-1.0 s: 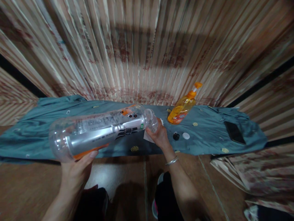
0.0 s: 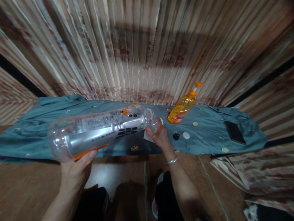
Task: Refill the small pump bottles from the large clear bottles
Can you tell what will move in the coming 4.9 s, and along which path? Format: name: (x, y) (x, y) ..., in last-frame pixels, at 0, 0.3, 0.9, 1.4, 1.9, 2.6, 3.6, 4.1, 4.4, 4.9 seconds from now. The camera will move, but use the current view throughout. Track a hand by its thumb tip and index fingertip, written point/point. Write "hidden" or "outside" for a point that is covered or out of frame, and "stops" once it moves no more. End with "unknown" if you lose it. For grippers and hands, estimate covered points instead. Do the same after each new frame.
left hand: (100, 148)/(82, 126) (100, 147)/(79, 125) (100, 148)/(84, 128) (100, 147)/(90, 134) (102, 147)/(85, 125) (102, 150)/(98, 149) (106, 148)/(101, 140) (107, 146)/(106, 137) (106, 145)/(104, 136) (103, 145)/(101, 140)

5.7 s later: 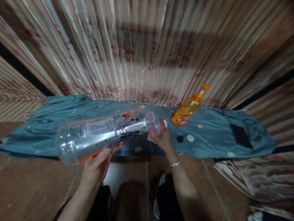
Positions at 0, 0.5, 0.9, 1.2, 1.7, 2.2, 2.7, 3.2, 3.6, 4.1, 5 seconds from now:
left hand: (111, 147)/(110, 140) (111, 147)/(108, 147) (111, 147)/(108, 140) (112, 146)/(110, 139) (111, 147)/(109, 140) (110, 147)/(108, 141) (110, 146)/(109, 142) (111, 146)/(109, 141) (112, 146)/(113, 142) (112, 147)/(111, 139) (109, 149)/(115, 145)

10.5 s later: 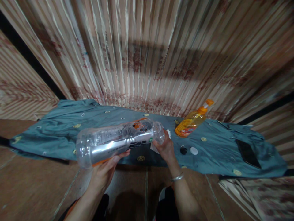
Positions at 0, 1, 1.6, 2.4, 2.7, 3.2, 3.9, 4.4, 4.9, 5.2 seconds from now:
left hand: (118, 154)/(125, 154) (119, 154)/(124, 154) (119, 154)/(124, 152) (117, 154)/(121, 151) (115, 155)/(116, 151) (115, 155)/(115, 148) (116, 154)/(116, 149) (115, 153)/(117, 145) stops

